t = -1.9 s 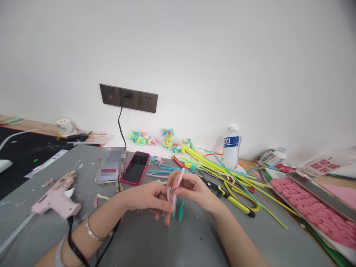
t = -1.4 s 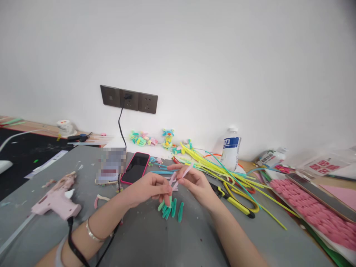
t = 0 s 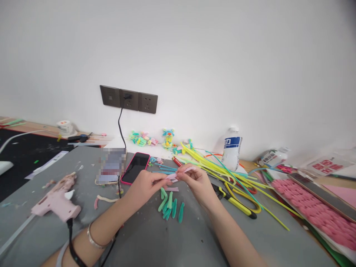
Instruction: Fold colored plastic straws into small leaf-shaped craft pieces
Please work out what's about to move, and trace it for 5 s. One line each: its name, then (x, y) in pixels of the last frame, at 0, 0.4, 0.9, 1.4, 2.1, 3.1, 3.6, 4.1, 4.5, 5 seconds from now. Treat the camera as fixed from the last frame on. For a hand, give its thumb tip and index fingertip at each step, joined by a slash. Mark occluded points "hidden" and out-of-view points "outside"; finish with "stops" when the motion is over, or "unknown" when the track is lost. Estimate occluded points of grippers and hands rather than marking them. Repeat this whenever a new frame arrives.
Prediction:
pink craft straw: (177, 175) (177, 175) (176, 174) (175, 174) (168, 176) (168, 177) (169, 178) (170, 177) (168, 175) (169, 181)
left hand: (170, 179)/(172, 186) (169, 180)/(175, 175) (166, 177)/(172, 173) (169, 174)/(173, 174) (170, 173)/(169, 178) (172, 174)/(170, 182) (173, 175)/(170, 185) (172, 175)/(171, 180) (172, 175)/(171, 182) (176, 184)/(171, 193)
right hand: (178, 173)/(179, 173) (177, 173)/(178, 173) (177, 174)/(180, 175) (177, 173)/(182, 176) (171, 180)/(173, 180) (173, 180)/(173, 182) (173, 180)/(173, 183) (174, 177)/(175, 180) (171, 180)/(173, 183) (174, 184)/(176, 186)

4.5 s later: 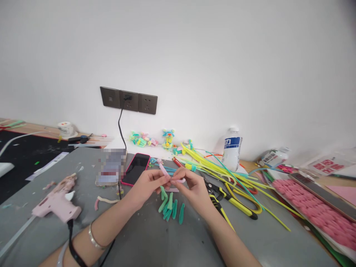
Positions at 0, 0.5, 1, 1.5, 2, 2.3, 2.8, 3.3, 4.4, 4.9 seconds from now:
pink craft straw: (169, 176) (170, 181) (174, 200) (174, 191) (174, 197) (173, 183) (171, 182) (173, 192) (172, 189) (175, 211)
left hand: (172, 175)/(171, 183) (176, 184)/(172, 194) (180, 212)/(173, 218) (179, 193)/(179, 201) (178, 201)/(176, 209) (176, 185)/(175, 192) (176, 186)/(173, 194) (179, 201)/(175, 207) (179, 197)/(174, 203) (179, 228)/(174, 230)
right hand: (172, 180)/(174, 183) (175, 185)/(177, 187) (173, 198)/(176, 198) (172, 183)/(175, 184) (175, 190)/(176, 190) (177, 183)/(179, 186) (179, 179)/(183, 184) (174, 187)/(179, 189) (177, 191)/(179, 193) (181, 215)/(183, 212)

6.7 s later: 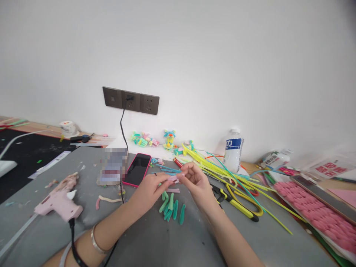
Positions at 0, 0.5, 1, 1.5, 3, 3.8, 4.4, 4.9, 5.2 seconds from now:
pink craft straw: (174, 179) (174, 179) (175, 178) (176, 178) (165, 169) (164, 169) (164, 169) (167, 171) (169, 172)
pink craft straw: (173, 183) (173, 183) (173, 183) (173, 183) (173, 183) (173, 183) (173, 183) (170, 179) (177, 175)
left hand: (173, 181)/(179, 184) (173, 182)/(179, 187) (173, 181)/(180, 186) (172, 180)/(179, 181) (164, 167)/(170, 172) (158, 168)/(161, 163) (164, 169)/(166, 171) stops
right hand: (179, 174)/(182, 171) (179, 174)/(183, 171) (181, 173)/(183, 169) (182, 173)/(185, 168) (164, 197)/(166, 200) (178, 172)/(179, 173) (177, 174)/(173, 177) (180, 180)/(176, 182) (190, 170)/(186, 170)

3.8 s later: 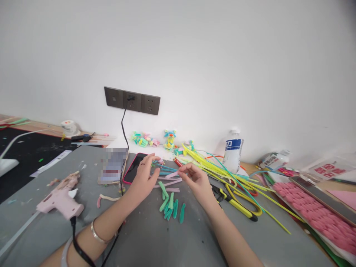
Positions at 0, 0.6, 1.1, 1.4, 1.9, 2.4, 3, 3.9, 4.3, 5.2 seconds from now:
pink craft straw: (164, 169) (164, 169) (167, 171) (169, 172) (171, 174) (169, 175) (172, 177) (175, 185) (178, 195) (179, 194)
pink craft straw: (173, 182) (173, 182) (170, 178) (177, 175) (198, 170) (188, 173) (189, 175) (189, 182) (189, 188) (189, 186)
left hand: (158, 168)/(162, 163) (165, 169)/(166, 170) (166, 170)/(167, 171) (166, 171)/(167, 171) (167, 173)/(169, 174) (170, 176)/(170, 176) (170, 176)/(170, 177) (173, 181)/(172, 183) (177, 189)/(176, 190) (178, 192)/(175, 192)
right hand: (178, 172)/(179, 172) (177, 174)/(173, 177) (180, 179)/(176, 182) (190, 170)/(186, 170) (192, 166)/(188, 170) (180, 173)/(182, 175) (178, 175)/(181, 178) (181, 186)/(182, 190) (184, 199)/(183, 201) (185, 194)/(185, 196)

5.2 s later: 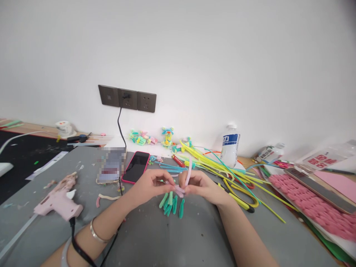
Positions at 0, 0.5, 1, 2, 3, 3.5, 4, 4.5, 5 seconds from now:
pink craft straw: (177, 191) (165, 191) (162, 190) stops
pink craft straw: (187, 182) (188, 169) (178, 175) (180, 175) (180, 174) (174, 175) (170, 175) (172, 178) (174, 175)
left hand: (177, 188)/(174, 188) (169, 188)/(161, 192) (173, 174)/(166, 184) (178, 184)/(175, 193) (176, 176)/(173, 183) (172, 172)/(166, 180) (171, 171)/(171, 175) (173, 176)/(171, 182) (173, 176)/(173, 176)
right hand: (184, 190)/(183, 192) (180, 172)/(182, 175) (173, 177)/(174, 179) (179, 175)/(183, 176) (176, 174)/(182, 174) (173, 176)/(177, 179) (171, 178)/(174, 179) (173, 178)/(174, 182) (175, 176)/(177, 180)

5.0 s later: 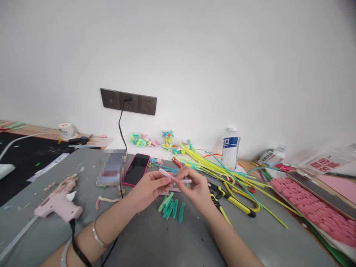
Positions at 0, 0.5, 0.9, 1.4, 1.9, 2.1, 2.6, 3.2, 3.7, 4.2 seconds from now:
pink craft straw: (174, 178) (168, 177) (168, 178) (172, 194) (174, 210) (172, 195) (172, 202) (173, 190) (173, 189) (172, 179)
left hand: (172, 178)/(173, 179) (171, 174)/(169, 182) (171, 179)/(171, 183) (176, 204)/(173, 209) (177, 213)/(173, 219) (177, 198)/(173, 205) (177, 205)/(174, 209) (177, 199)/(171, 205) (177, 191)/(176, 199) (172, 180)/(172, 182)
right hand: (174, 178)/(177, 183) (171, 181)/(174, 185) (173, 182)/(174, 186) (174, 201)/(175, 200) (174, 196)/(174, 196) (179, 189)/(170, 183) (179, 207)/(167, 190) (172, 197)/(172, 192) (173, 183)/(174, 187) (174, 175)/(172, 178)

